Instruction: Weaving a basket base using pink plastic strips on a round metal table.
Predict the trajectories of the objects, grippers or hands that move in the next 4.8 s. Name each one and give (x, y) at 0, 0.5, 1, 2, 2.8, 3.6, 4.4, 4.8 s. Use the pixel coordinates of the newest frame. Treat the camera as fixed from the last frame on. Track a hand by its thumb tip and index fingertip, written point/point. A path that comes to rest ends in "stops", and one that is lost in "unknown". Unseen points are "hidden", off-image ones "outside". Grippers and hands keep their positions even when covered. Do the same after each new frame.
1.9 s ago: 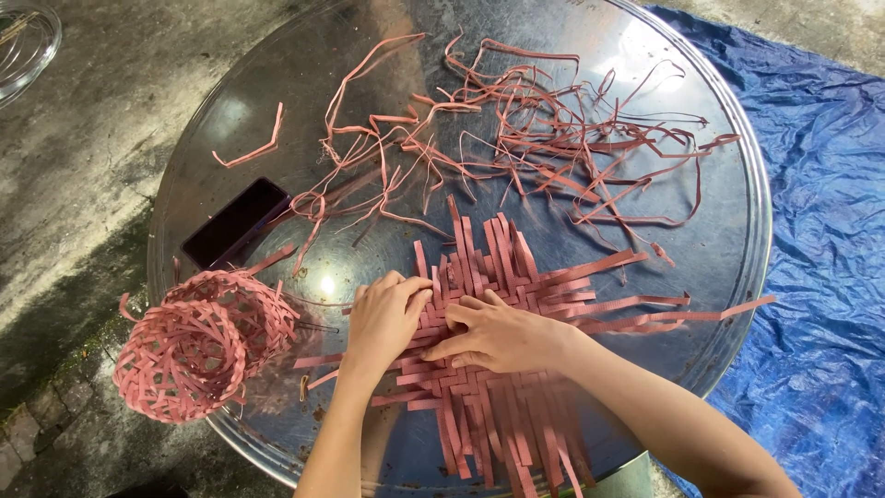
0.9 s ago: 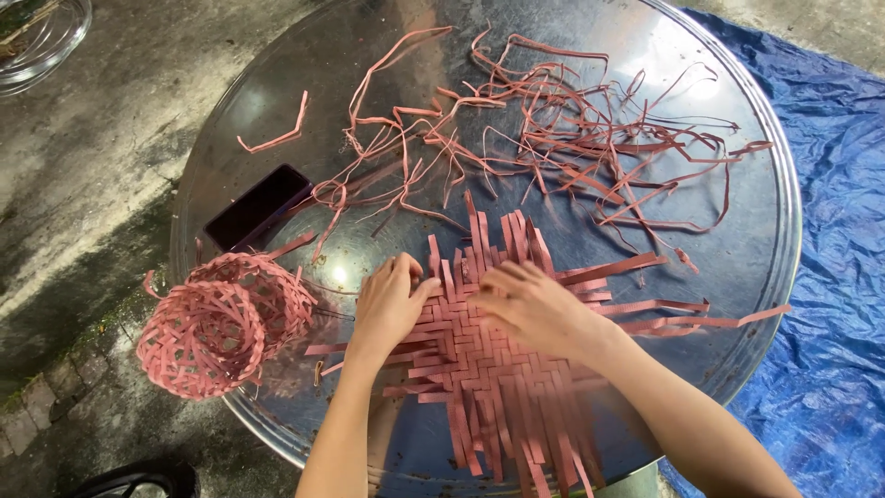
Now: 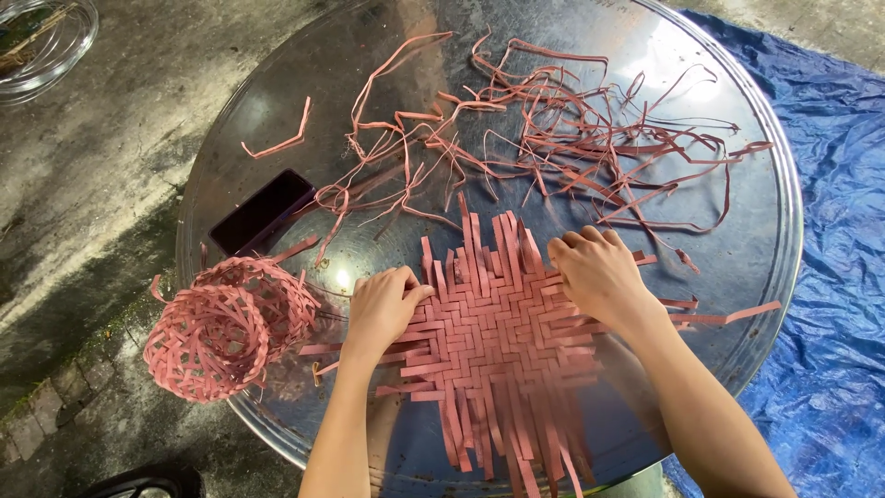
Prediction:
left hand: (428, 289)/(416, 299) (435, 288)/(429, 268) (478, 336)/(465, 290) (475, 333)/(458, 291) (425, 283)/(416, 262) (430, 293)/(422, 278) (438, 299)/(453, 296) (434, 300)/(451, 297)
right hand: (565, 272)/(561, 263) (540, 281)/(538, 267) (531, 293)/(531, 275) (533, 293)/(527, 276) (518, 286)/(522, 267) (477, 313)/(465, 293) stops

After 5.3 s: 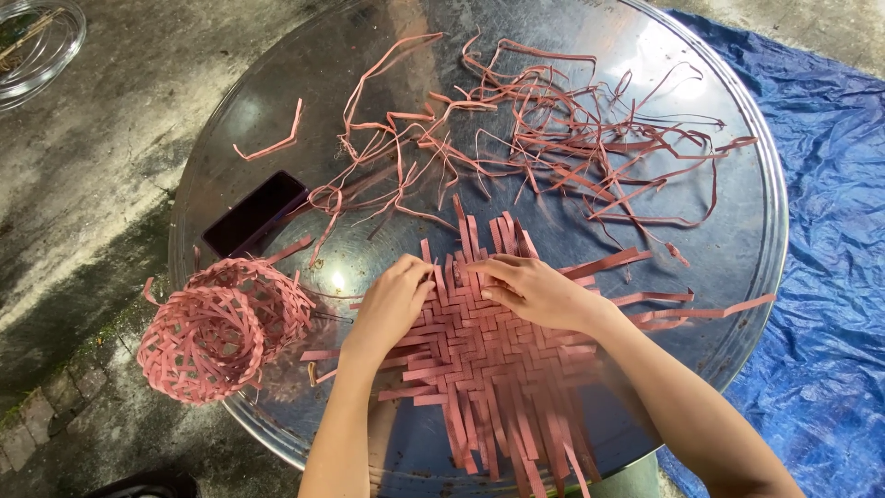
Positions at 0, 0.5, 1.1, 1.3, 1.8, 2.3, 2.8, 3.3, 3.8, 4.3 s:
flat pink plastic strip: (281, 256) (281, 256) (281, 256) (281, 256) (281, 256) (281, 256) (281, 256) (289, 269) (279, 251) (507, 249)
left hand: (432, 288)/(435, 278) (421, 283)/(404, 264) (431, 288)/(424, 277) (431, 287)/(425, 275) (429, 286)/(429, 271) (380, 254)/(375, 247) (347, 240)/(320, 247) (344, 243)/(323, 248) (325, 243)/(326, 229) (405, 270)/(404, 263)
right hand: (484, 290)/(464, 272) (482, 305)/(465, 283) (451, 380)/(426, 353) (449, 378)/(431, 352) (441, 374)/(437, 351) (448, 376)/(437, 351) (447, 375)/(432, 347) (452, 378)/(436, 347) (452, 376)/(434, 345) (505, 251)/(514, 210)

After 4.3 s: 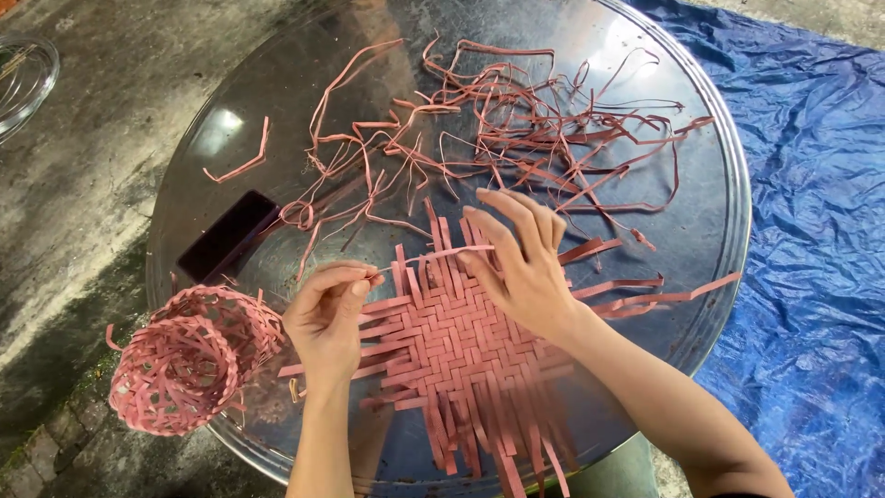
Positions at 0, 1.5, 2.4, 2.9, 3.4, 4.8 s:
flat pink plastic strip: (436, 256) (473, 266) (456, 266) (457, 263) (573, 144) (428, 215)
left hand: (364, 281)/(362, 273) (465, 335)/(433, 296) (463, 332)/(431, 297) (432, 299)/(410, 274) (336, 272)/(333, 261) (388, 284)/(383, 254)
right hand: (461, 253)/(465, 212) (500, 298)/(500, 273) (501, 299)/(498, 274) (498, 294)/(498, 269) (615, 173)/(571, 151) (491, 217)/(477, 210)

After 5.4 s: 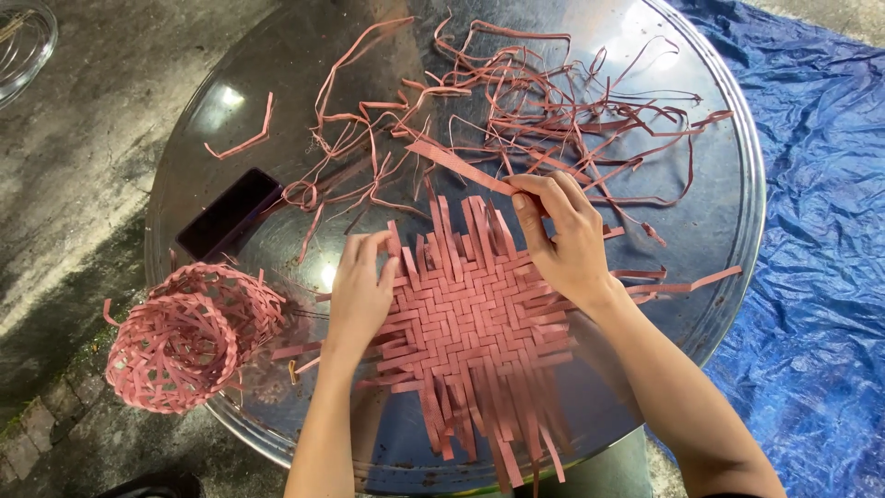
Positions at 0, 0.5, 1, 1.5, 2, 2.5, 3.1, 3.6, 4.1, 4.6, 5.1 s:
pink woven basket base: (466, 314) (468, 311) (454, 286) (348, 204) (410, 254) (430, 286) (456, 301) (467, 305) (465, 300) (470, 299) (478, 298)
flat pink plastic strip: (480, 176) (543, 126) (651, 136) (826, 160) (814, 141) (790, 97) (621, 91) (461, 233) (453, 254) (453, 254) (475, 228)
left hand: (392, 261)/(390, 238) (473, 249)/(486, 245) (436, 217)/(444, 206) (241, 196)/(238, 193) (330, 331)/(338, 320) (371, 372)/(374, 357) (456, 424)/(408, 374) (488, 432)/(437, 379) (482, 422)/(437, 376) (486, 343)/(464, 349) (466, 301)/(423, 254)
right hand: (519, 192)/(507, 182) (571, 157)/(563, 150) (670, 162)/(668, 140) (788, 182)/(786, 170) (777, 166)/(776, 155) (759, 130)/(751, 129) (632, 134)/(629, 120) (497, 236)/(481, 231) (509, 264)/(473, 248) (512, 276)/(482, 259) (522, 263)/(510, 240)

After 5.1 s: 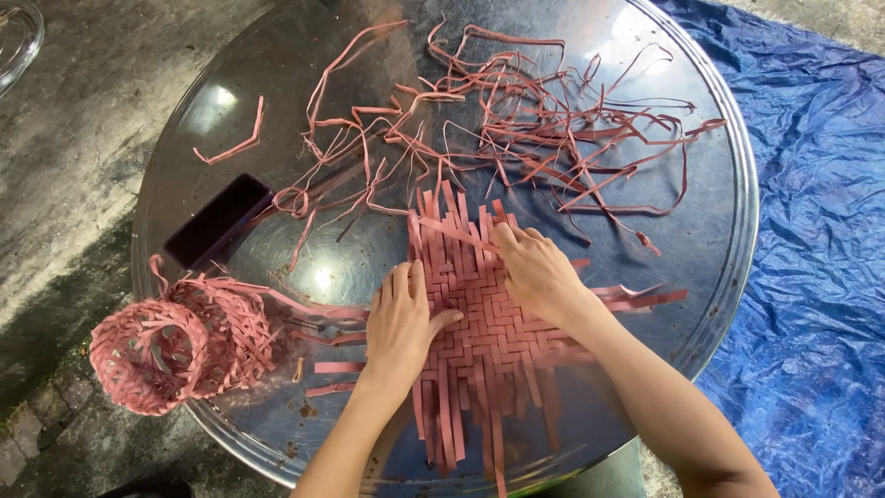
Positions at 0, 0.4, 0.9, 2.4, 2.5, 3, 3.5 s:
flat pink plastic strip: (470, 239) (466, 256) (464, 256) (462, 220) stops
left hand: (461, 314)/(417, 266) (461, 317)/(434, 266) (462, 314)/(433, 274) (400, 257)/(378, 229) (403, 260)/(381, 230) (401, 263)/(406, 251) (417, 233)/(406, 217)
right hand: (518, 275)/(505, 253) (492, 262)/(494, 263) (489, 256)/(493, 263) (498, 234)/(489, 235) stops

